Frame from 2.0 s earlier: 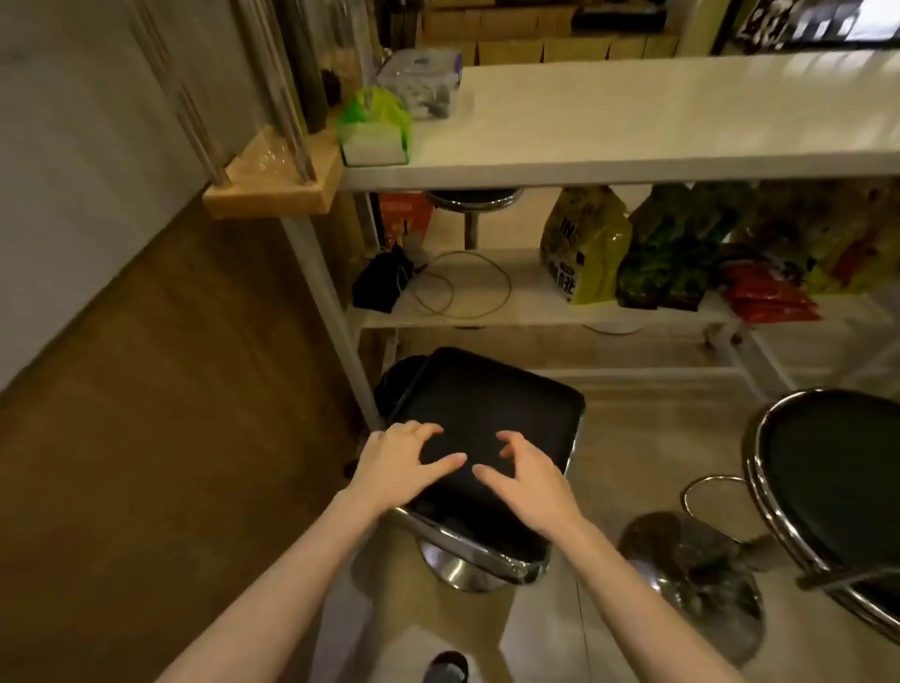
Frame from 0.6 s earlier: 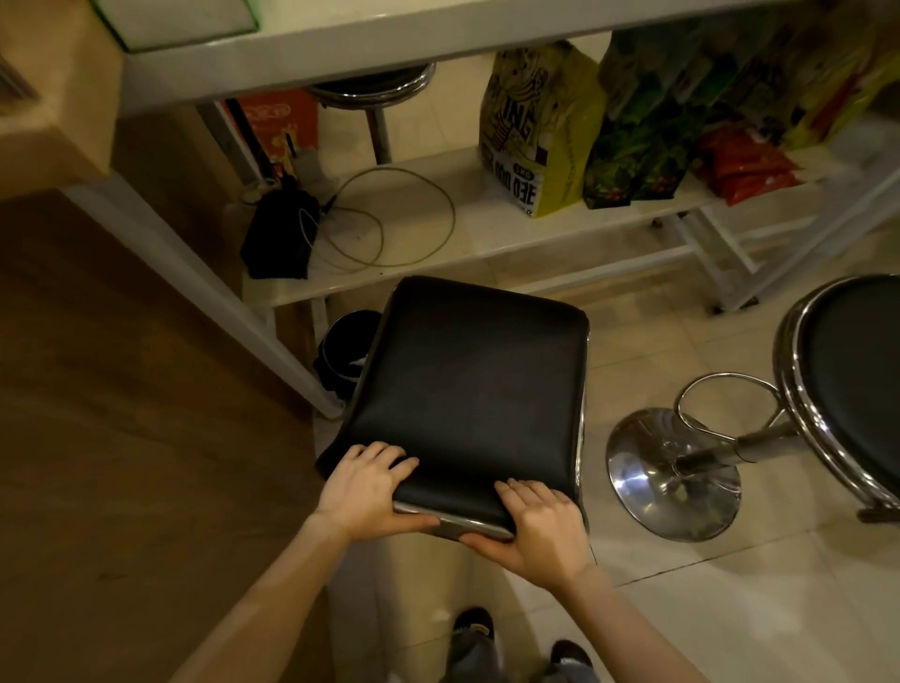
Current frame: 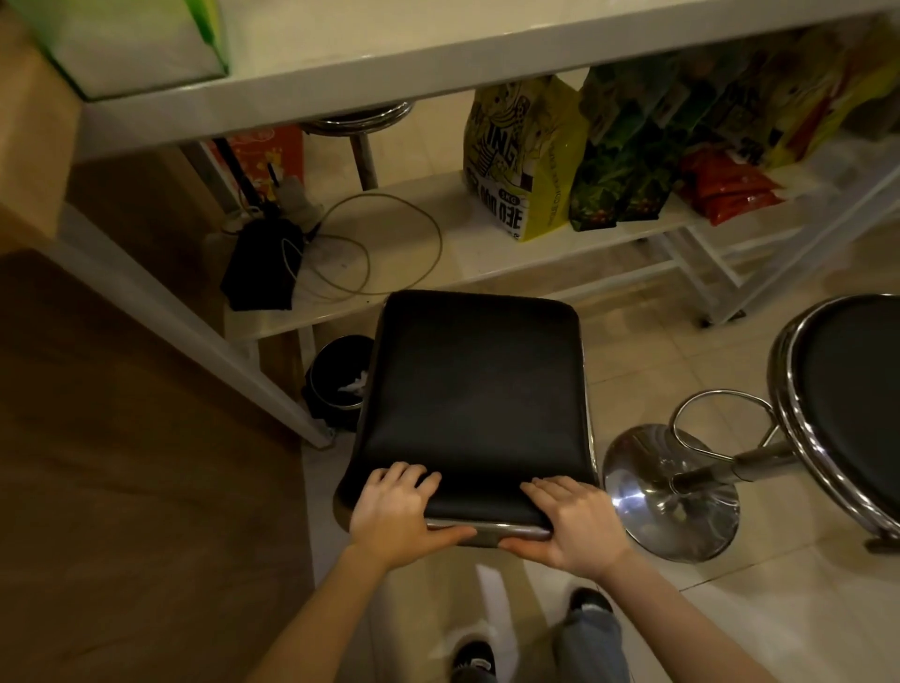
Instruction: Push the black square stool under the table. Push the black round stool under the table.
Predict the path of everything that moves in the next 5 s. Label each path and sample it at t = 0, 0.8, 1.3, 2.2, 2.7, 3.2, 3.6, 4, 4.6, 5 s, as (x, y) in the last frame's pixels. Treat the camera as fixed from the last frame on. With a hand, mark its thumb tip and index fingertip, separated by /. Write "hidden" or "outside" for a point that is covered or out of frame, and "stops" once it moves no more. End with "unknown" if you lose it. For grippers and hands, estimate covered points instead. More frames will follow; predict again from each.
black square stool: (475, 406) (505, 381) (517, 383) (649, 378) stops
black round stool with chrome backrest: (851, 401) (851, 401) (851, 401) (851, 401) (892, 435) outside outside outside outside outside
left hand: (470, 511)/(427, 507) (558, 491)/(498, 451) (554, 489)/(502, 464) outside outside outside outside outside outside outside
right hand: (500, 527)/(526, 499) (587, 484)/(570, 434) (595, 479)/(590, 420) outside outside outside outside outside outside outside

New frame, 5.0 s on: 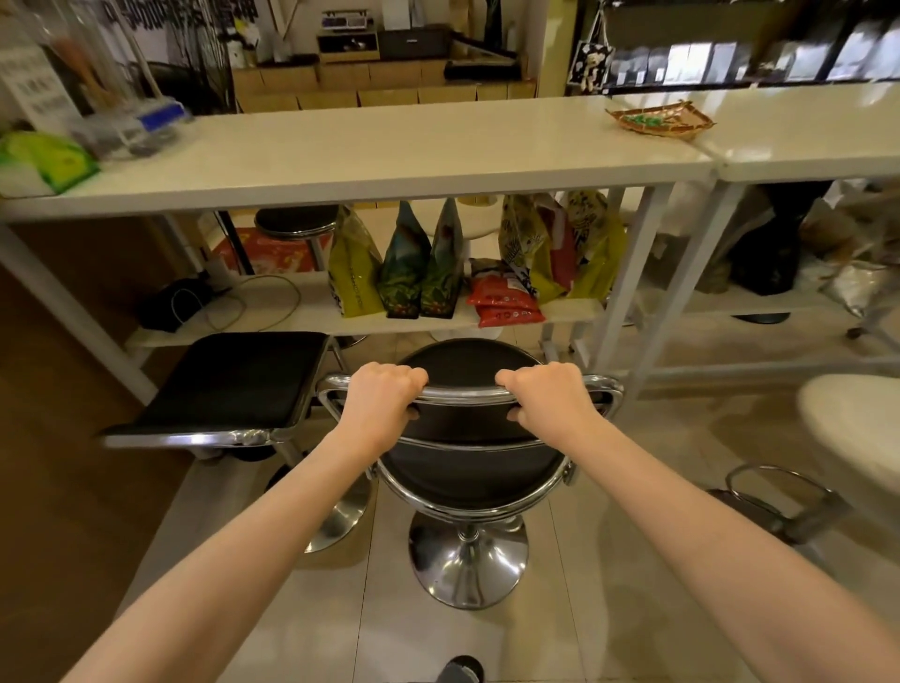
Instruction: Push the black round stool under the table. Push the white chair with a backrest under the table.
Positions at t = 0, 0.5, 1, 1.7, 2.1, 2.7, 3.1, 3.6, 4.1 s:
black round stool with chrome backrest: (468, 430) (466, 385) (466, 354) (472, 355) (461, 332) stops
white chair with low curved backrest: (861, 430) (861, 430) (861, 430) (861, 430) (861, 430) (861, 430) (861, 430) (861, 430) outside
left hand: (410, 405)/(414, 391) (404, 357)/(410, 336) (416, 294)/(418, 280) (436, 281)/(438, 271) (470, 297)/(455, 234) (797, 372)/(825, 274) outside outside outside
right hand: (502, 397)/(500, 376) (493, 326)/(492, 307) (486, 283)/(485, 267) (500, 287)/(494, 264) (510, 295)/(505, 222) (791, 366)/(865, 290) outside outside outside

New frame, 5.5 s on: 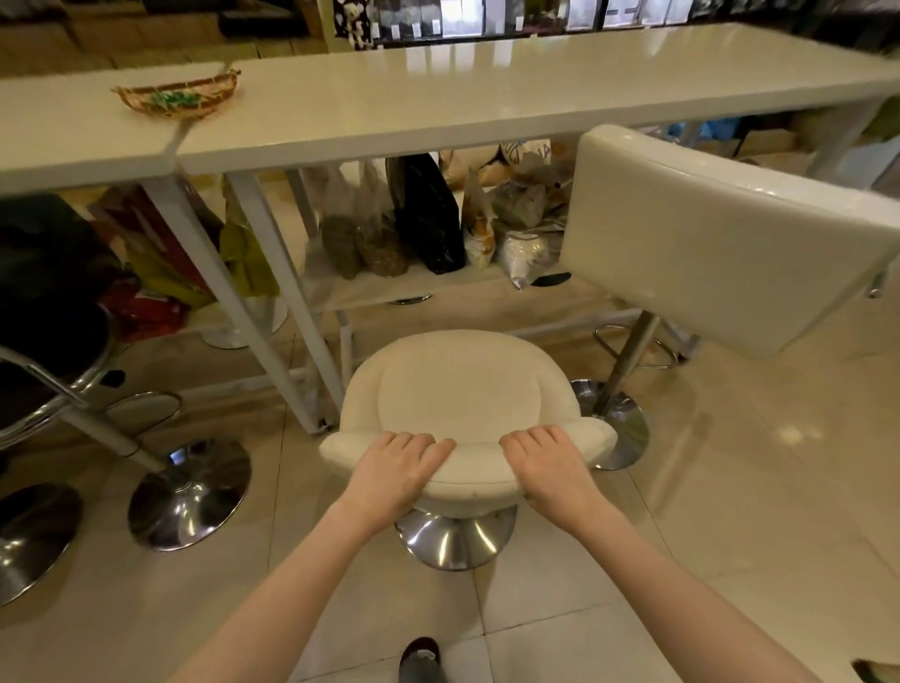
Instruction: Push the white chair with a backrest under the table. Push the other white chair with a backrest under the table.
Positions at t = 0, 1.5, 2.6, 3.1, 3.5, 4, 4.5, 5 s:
white chair with low curved backrest: (461, 415) (444, 335) (458, 331) (452, 336) stops
white chair with rectangular backrest and armrests: (724, 242) (724, 242) (724, 242) (724, 242) (691, 252) (721, 263) (751, 265) (759, 265)
left hand: (414, 484)/(444, 445) (393, 368)/(422, 330) (455, 384)/(465, 331) (605, 259)/(583, 204) (714, 173)/(690, 136) (747, 161)/(700, 169) (857, 164)/(778, 185) (899, 165)/(809, 193)
right hand: (536, 485)/(515, 461) (495, 370)/(480, 342) (527, 361)/(494, 309) (623, 263)/(655, 206) (799, 181)/(823, 163) outside/(890, 192) outside outside

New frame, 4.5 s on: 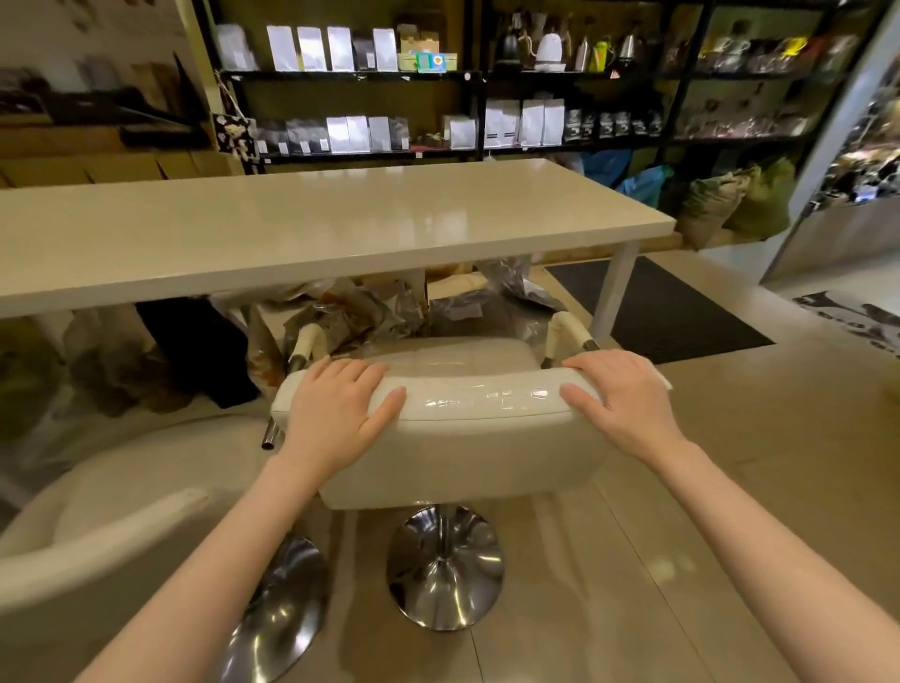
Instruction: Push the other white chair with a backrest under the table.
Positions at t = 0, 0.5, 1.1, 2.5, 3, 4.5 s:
left hand: (404, 377)/(383, 378) (436, 385)/(405, 393) (463, 377)/(438, 354) (800, 205)/(784, 193) (737, 169)/(721, 163) (487, 143)/(477, 148)
right hand: (562, 378)/(563, 367) (593, 358)/(586, 372) (601, 378)/(591, 343) (828, 219)/(835, 210) (756, 171)/(756, 165) (494, 138)/(485, 130)

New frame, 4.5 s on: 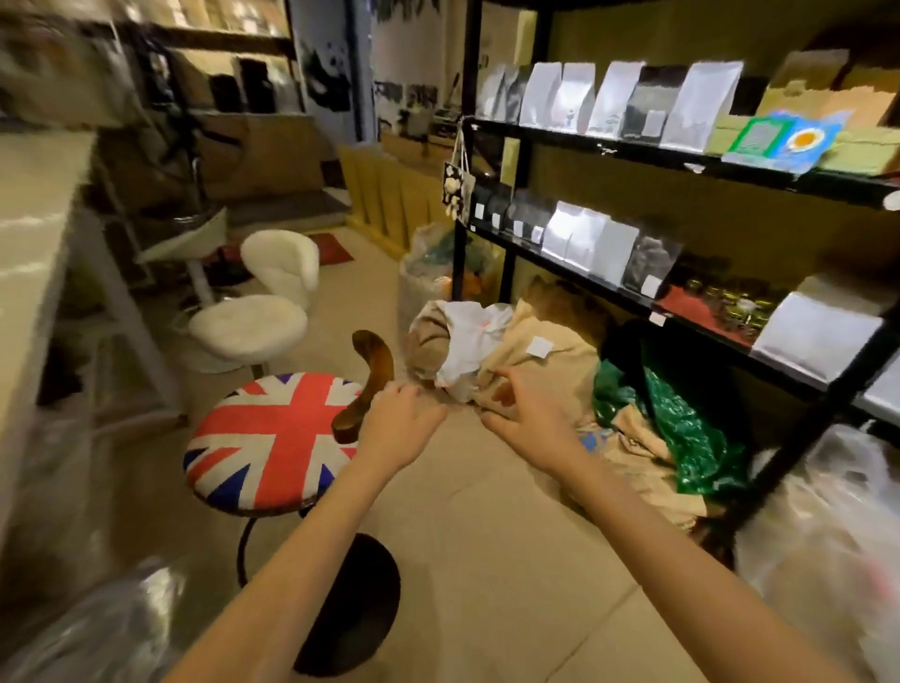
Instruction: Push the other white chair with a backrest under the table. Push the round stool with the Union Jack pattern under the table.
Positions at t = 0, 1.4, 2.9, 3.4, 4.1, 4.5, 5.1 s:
Union Jack round stool: (281, 439) (323, 416) (159, 443) stops
left hand: (444, 405)/(426, 393) (393, 388)/(367, 397) (236, 396)/(202, 410) (240, 377)/(215, 390) (237, 359)/(214, 381) (240, 361)/(207, 383) (235, 272)/(194, 264)
right hand: (480, 409)/(489, 364) (391, 389)/(366, 378) (232, 398)/(196, 392) (239, 381)/(205, 378) (238, 371)/(202, 373) (241, 374)/(190, 375) (245, 295)/(199, 262)

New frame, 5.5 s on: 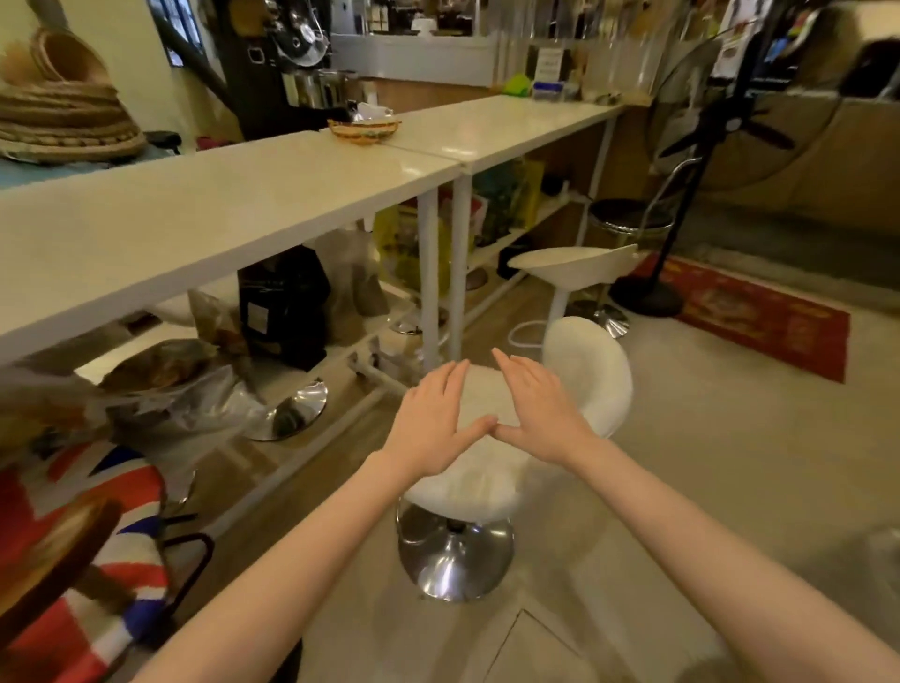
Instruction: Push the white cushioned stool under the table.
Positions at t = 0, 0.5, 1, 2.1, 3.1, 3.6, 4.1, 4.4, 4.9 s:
white tufted cushioned stool: (499, 437) (499, 437) (509, 414) (505, 418) (425, 396) (394, 391) (386, 392) stops
left hand: (496, 413)/(465, 355) (637, 394)/(594, 352) (618, 374)/(574, 354) (622, 407)/(583, 389) (515, 390)/(481, 369) (469, 387)/(440, 363) (446, 405)/(419, 377) (444, 408)/(417, 379) (451, 405)/(420, 373)
right hand: (478, 418)/(495, 343) (643, 427)/(625, 349) (639, 385)/(591, 333) (613, 374)/(586, 369) (514, 352)/(488, 348) (479, 353)/(451, 346) (469, 371)/(442, 360) (467, 372)/(439, 360) (475, 369)/(433, 346)

